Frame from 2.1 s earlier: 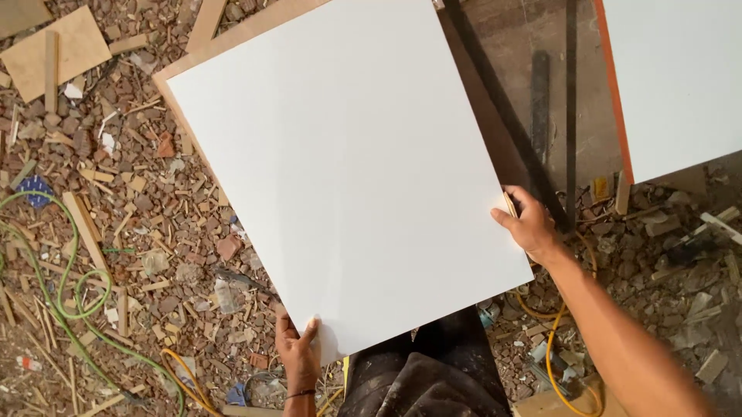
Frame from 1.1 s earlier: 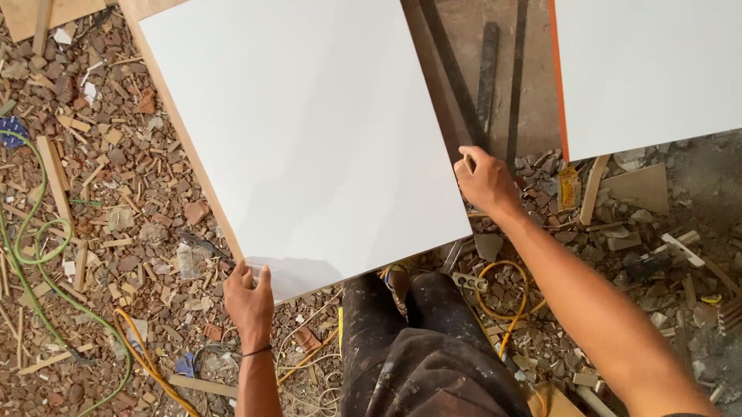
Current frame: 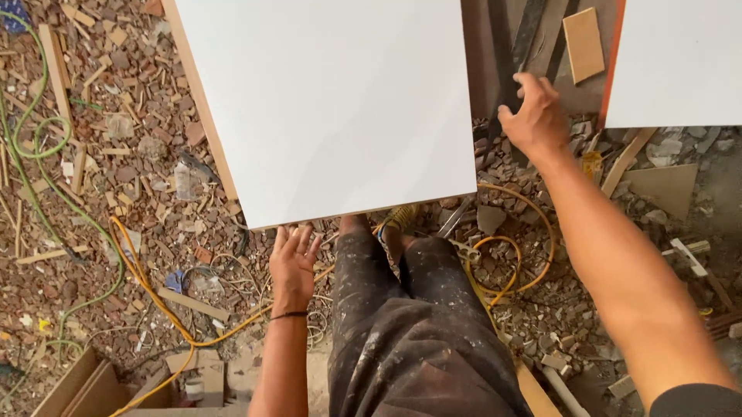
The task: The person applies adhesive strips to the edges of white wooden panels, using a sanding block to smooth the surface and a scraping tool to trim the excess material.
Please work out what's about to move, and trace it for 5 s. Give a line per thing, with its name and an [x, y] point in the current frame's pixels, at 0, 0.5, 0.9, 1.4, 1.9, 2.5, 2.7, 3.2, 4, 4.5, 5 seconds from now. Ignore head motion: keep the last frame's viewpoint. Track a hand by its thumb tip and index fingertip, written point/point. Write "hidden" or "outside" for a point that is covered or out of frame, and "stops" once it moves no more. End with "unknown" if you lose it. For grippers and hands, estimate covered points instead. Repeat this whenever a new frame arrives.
long reddish-brown edge banding strip: [501, 35] [468, 90] [320, 240] [321, 246] [332, 230] [332, 226] [331, 226] [331, 225] [336, 221] [337, 218] [339, 216]
left hand: [294, 234]/[282, 228] [343, 239]/[338, 223] [315, 237]/[309, 222] [307, 237]/[310, 241] [312, 224]/[316, 229] [316, 218]/[317, 229] [316, 218]/[317, 229] [316, 216]/[318, 227] [317, 214]/[320, 222] [317, 212]/[317, 220] [317, 209]/[315, 217]
right hand: [502, 108]/[520, 78] [500, 184]/[480, 172] [438, 289]/[420, 274] [465, 214]/[465, 210] [461, 195]/[460, 198] [466, 193]/[466, 194] [468, 194]/[467, 193] [470, 193]/[467, 192] [474, 192]/[474, 188] stops

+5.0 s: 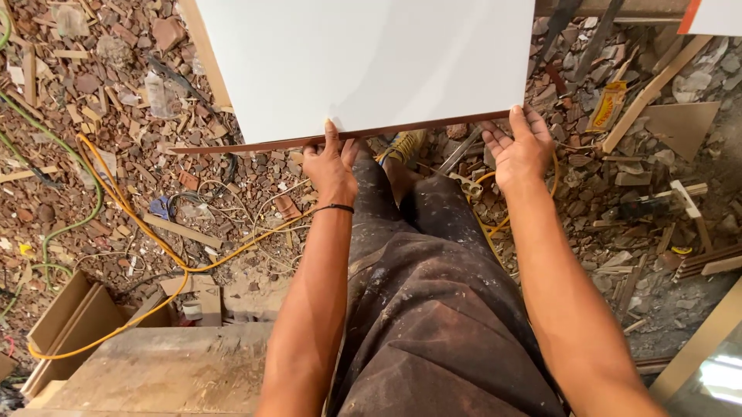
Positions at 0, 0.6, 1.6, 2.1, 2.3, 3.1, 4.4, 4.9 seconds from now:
long reddish-brown edge banding strip: [345, 136] [350, 133] [355, 132] [341, 135] [341, 136] [345, 133] [321, 136] [320, 134]
left hand: [327, 122]/[321, 134] [298, 133]/[302, 135] [266, 140]/[270, 140] [249, 142]/[252, 138] [248, 140]/[251, 135] [245, 137]/[244, 132] [256, 138]/[261, 133] [251, 147]/[262, 135]
right hand: [517, 108]/[517, 104] [519, 106]/[517, 103] [518, 107]/[518, 101] [513, 113]/[525, 97] [513, 115]/[525, 96] [514, 106]/[514, 49] [302, 145]/[271, 111] [265, 143]/[239, 118]

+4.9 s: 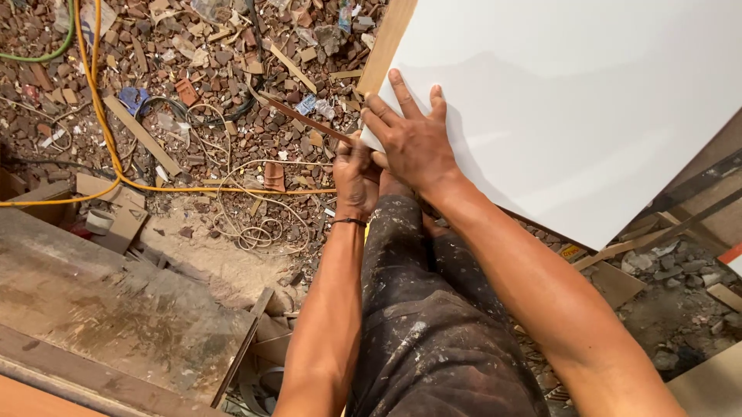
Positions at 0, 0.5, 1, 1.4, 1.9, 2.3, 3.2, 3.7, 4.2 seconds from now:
large white laminated panel: [568, 58] [568, 58] [568, 58] [568, 58] outside [615, 11] [626, 36] [633, 50] [632, 53]
small wooden sanding block: outside outside outside outside [733, 203] [588, 296] [425, 179] [501, 218] [544, 240]
long reddish-brown edge banding strip: [412, 166] [413, 169] [442, 187] hidden hidden hidden [450, 190] stops
left hand: [349, 142]/[360, 134] [341, 145]/[360, 134] [338, 138]/[357, 128] [353, 166]/[341, 159] [520, 103]/[559, 80] [510, 104]/[551, 81] unknown
right hand: [373, 152]/[366, 114] [357, 147]/[364, 120] [361, 128]/[375, 107] outside [735, 208]/outside [603, 305]/[633, 300] [432, 186]/[431, 183] [517, 225]/[516, 224] [556, 245]/[556, 243]

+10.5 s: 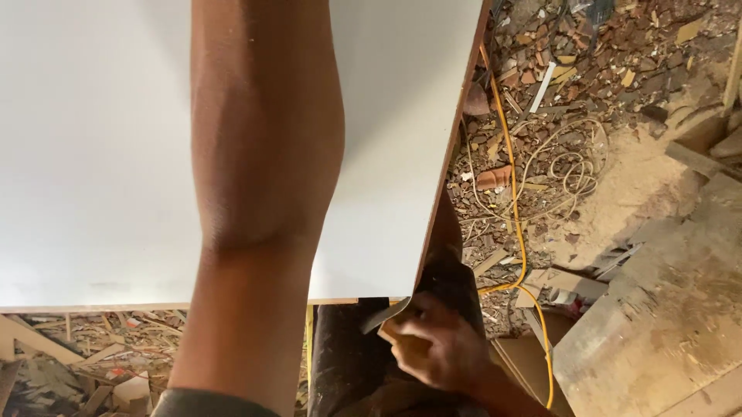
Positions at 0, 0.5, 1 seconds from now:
small wooden sanding block: [400, 339] [417, 312] [439, 200]
right hand: [401, 342]/[403, 323] [419, 331]/[427, 307] [445, 215]/[450, 208]

